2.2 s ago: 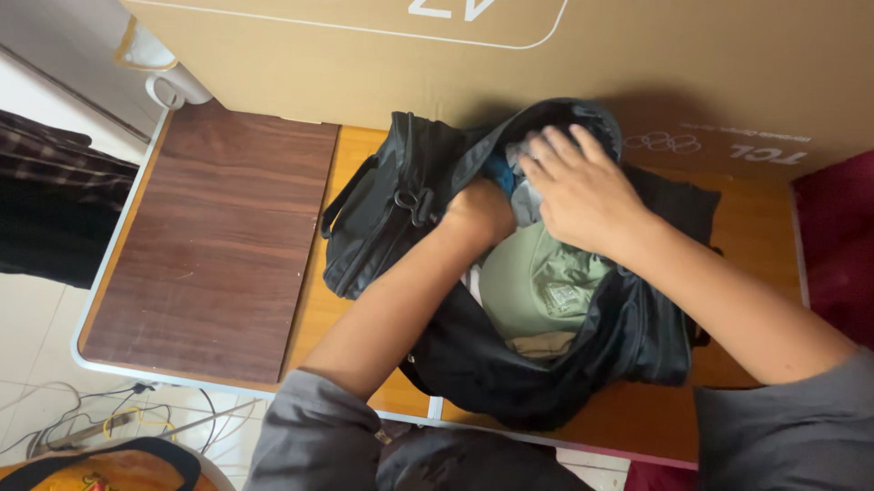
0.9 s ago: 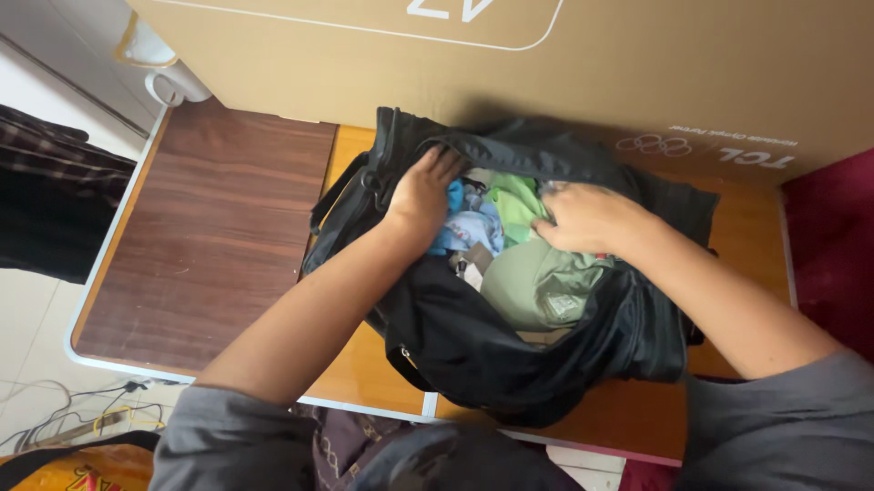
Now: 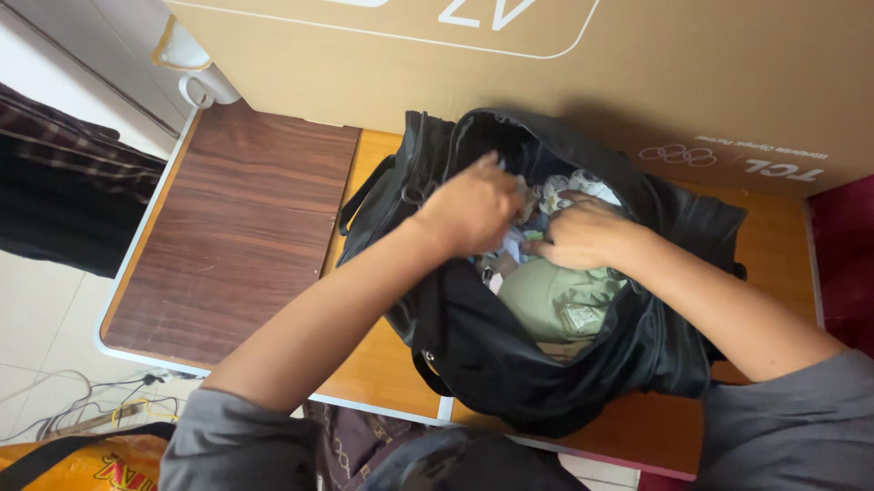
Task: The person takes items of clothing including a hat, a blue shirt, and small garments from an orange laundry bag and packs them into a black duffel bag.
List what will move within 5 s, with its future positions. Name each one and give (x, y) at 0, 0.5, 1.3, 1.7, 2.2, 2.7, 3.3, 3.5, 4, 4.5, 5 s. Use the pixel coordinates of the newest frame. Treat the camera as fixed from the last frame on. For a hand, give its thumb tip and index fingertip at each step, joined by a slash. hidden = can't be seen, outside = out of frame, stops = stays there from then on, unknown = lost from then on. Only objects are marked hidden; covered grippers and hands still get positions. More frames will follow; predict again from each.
black duffel bag: (544, 276) (537, 280) (536, 279) (540, 282) (537, 276) (566, 175) stops
sage green cap: (560, 300) (560, 300) (570, 303) (567, 308) (558, 310) (589, 248) stops
bright blue shirt: (477, 197) (463, 204) (465, 195) (473, 197) (458, 210) stops
light blue printed garment: (512, 245) (510, 255) (515, 251) (506, 235) (502, 222) (490, 234) stops
left hand: (503, 221)/(509, 194) (493, 264)/(465, 251) (479, 257)/(460, 243) (477, 270)/(479, 241) (503, 280)/(494, 272) (427, 310)/(442, 290) outside outside (177, 486)/(169, 487) outside outside
right hand: (532, 248)/(569, 253) (548, 251)/(584, 254) (573, 280)/(603, 280) (564, 270)/(580, 268) (538, 273)/(558, 267) (477, 321)/(482, 308) outside/(142, 488) outside outside outside outside

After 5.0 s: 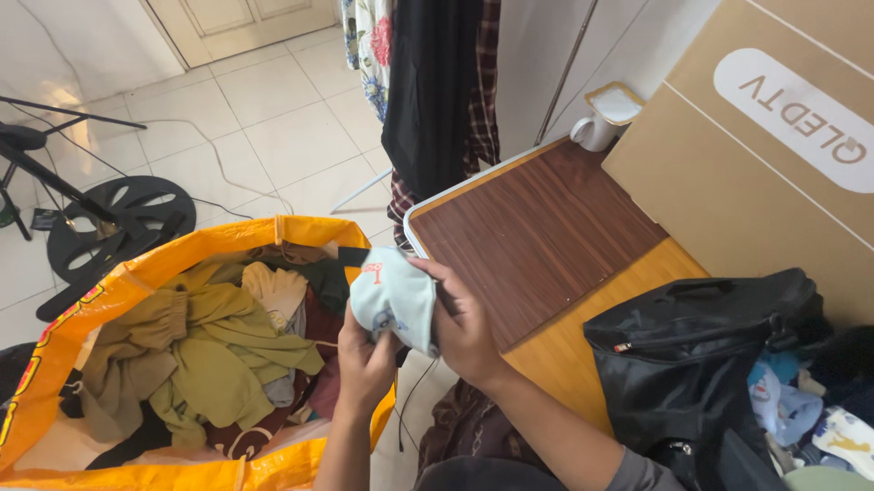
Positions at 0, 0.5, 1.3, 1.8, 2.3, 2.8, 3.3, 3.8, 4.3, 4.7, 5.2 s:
mint printed baby pants: (396, 297) (444, 294) (523, 284) (581, 307) (562, 335) (577, 336) (575, 363) (597, 386) (630, 395) (578, 362) (578, 386)
left hand: (390, 322)/(380, 281) (426, 303)/(435, 283) (497, 279)/(508, 266) (553, 337)/(542, 255) (545, 311)/(563, 300) (514, 291)/(503, 291) (515, 303)/(502, 292) (554, 352)/(558, 333) (579, 367)/(585, 343) (524, 318)/(532, 311) (575, 359)/(570, 330)
right hand: (426, 295)/(413, 266) (485, 315)/(491, 287) (535, 355)/(554, 317) (587, 325)/(598, 317) (606, 349)/(596, 323) (681, 336)/(669, 342) (656, 362)/(653, 340) (650, 366)/(649, 361) (685, 355)/(667, 356) (649, 356)/(658, 350) (608, 367)/(583, 353)

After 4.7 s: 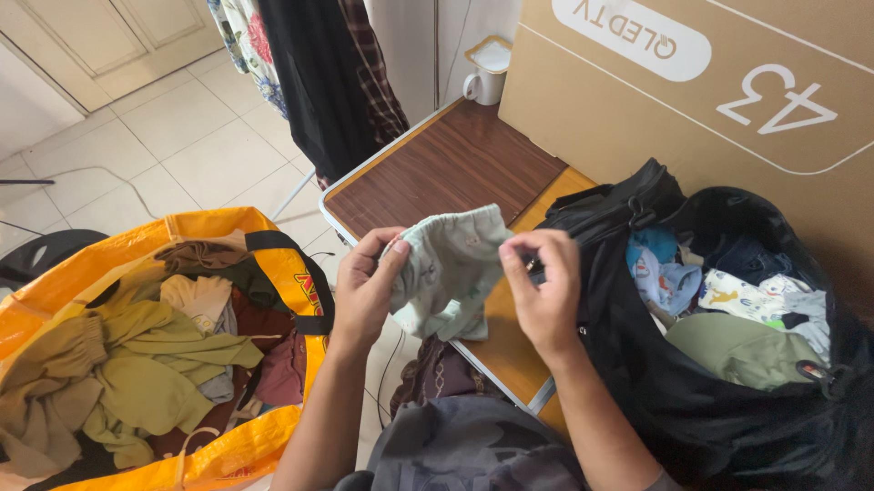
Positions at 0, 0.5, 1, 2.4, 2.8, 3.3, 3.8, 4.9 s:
mint printed baby pants: (451, 270) (461, 293) (466, 261) (476, 278) (477, 264) (482, 306) (474, 271) (497, 229)
left hand: (402, 247)/(412, 241) (452, 271)/(445, 249) (390, 232)/(397, 232) (397, 232)/(412, 234) (382, 234)/(387, 221) (417, 268)/(425, 264) (457, 226)/(448, 216) (462, 257)/(444, 249)
right hand: (505, 249)/(512, 242) (486, 273)/(469, 270) (542, 248)/(535, 242) (568, 219)/(542, 213) (578, 205)/(564, 198) (557, 261)/(549, 260) (516, 217)/(513, 191) (526, 197)/(541, 182)

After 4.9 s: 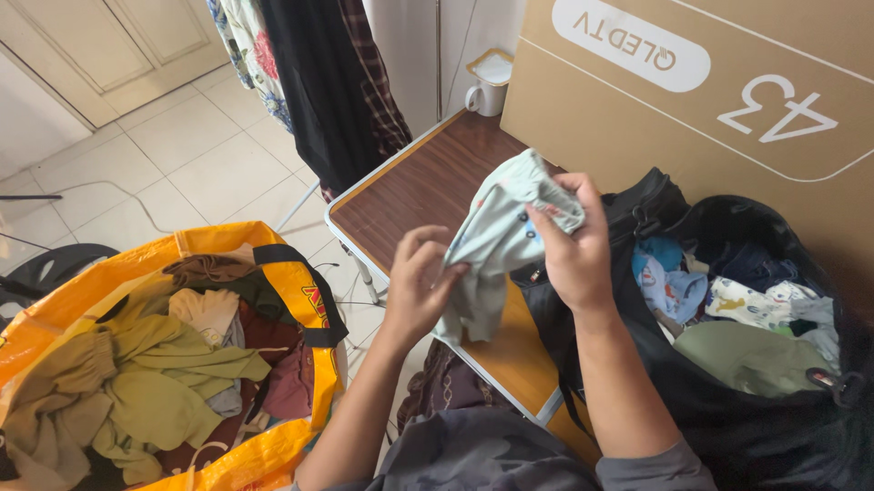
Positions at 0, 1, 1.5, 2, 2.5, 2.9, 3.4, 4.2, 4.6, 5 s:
mint printed baby pants: (503, 239) (535, 222) (519, 265) (537, 242) (418, 300) (445, 295) (459, 286) (479, 270) (647, 227) (698, 288)
sage green cap: (751, 359) (751, 359) (751, 359) (751, 359) (751, 359) (751, 359) (751, 359) (751, 359) (736, 343) (720, 373)
left hand: (467, 266)/(450, 259) (447, 271)/(441, 264) (458, 323)/(472, 325) (450, 304)/(456, 295) (412, 260)/(430, 255) (442, 286)/(451, 260) (449, 284)/(438, 278) (469, 280)/(462, 242) (641, 247)/(666, 192) (718, 324)/(744, 288)
right hand: (531, 206)/(546, 191) (587, 188)/(598, 181) (581, 199)/(572, 184) (593, 197)/(629, 175) (488, 261)/(493, 235) (488, 272)/(468, 241) (477, 284)/(470, 237) (555, 272)/(566, 236) (732, 329)/(739, 310) (723, 350)/(725, 345)

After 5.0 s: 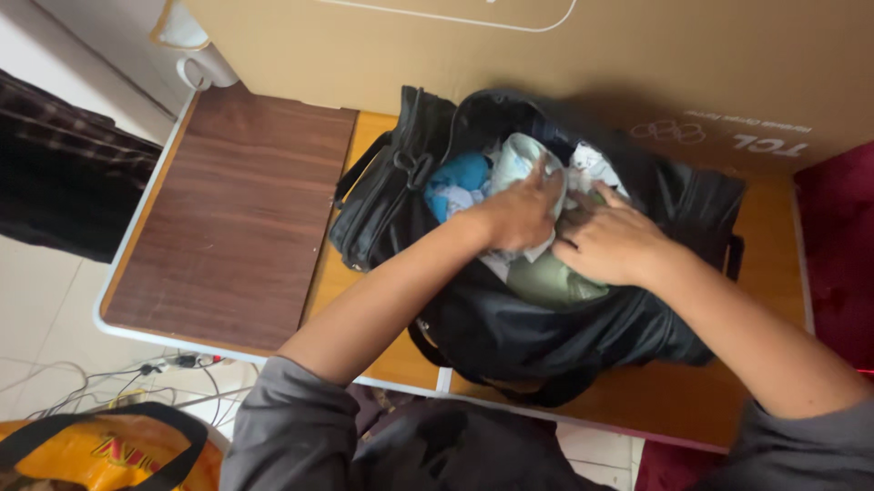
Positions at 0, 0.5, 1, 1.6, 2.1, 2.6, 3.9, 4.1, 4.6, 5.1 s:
mint printed baby pants: (523, 177) (517, 175) (539, 175) (512, 203) stops
olive green baby shirt: outside outside outside outside outside outside outside outside outside (120, 456)
left hand: (545, 218)/(554, 167) (527, 237)/(520, 209) (537, 220)/(545, 195) (238, 389)/(236, 355) outside outside outside outside outside (133, 466)/(164, 435)
right hand: (555, 248)/(559, 233) (556, 245)/(572, 242) (560, 242)/(562, 220) (263, 430)/(255, 418) outside outside (145, 459)/(96, 478) (136, 484)/outside (135, 456)/(71, 445) (147, 375)/(116, 377)

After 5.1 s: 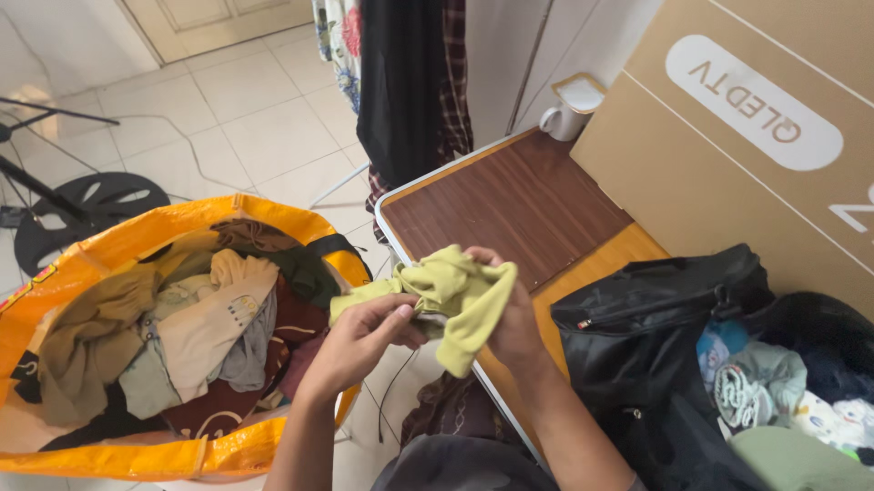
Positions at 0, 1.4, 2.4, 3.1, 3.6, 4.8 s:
olive green baby shirt: (448, 297) (488, 301) (503, 321) (514, 336) (536, 335) (521, 326)
left hand: (402, 308)/(419, 307) (441, 194)/(444, 185) (462, 265)/(474, 248) (492, 318)/(519, 255) (504, 321)/(498, 271) (470, 296)/(466, 289)
right hand: (491, 266)/(467, 252) (594, 358)/(557, 330) (537, 298)/(526, 299) (511, 311)/(510, 283) (571, 293)/(561, 280) (609, 289)/(590, 283)

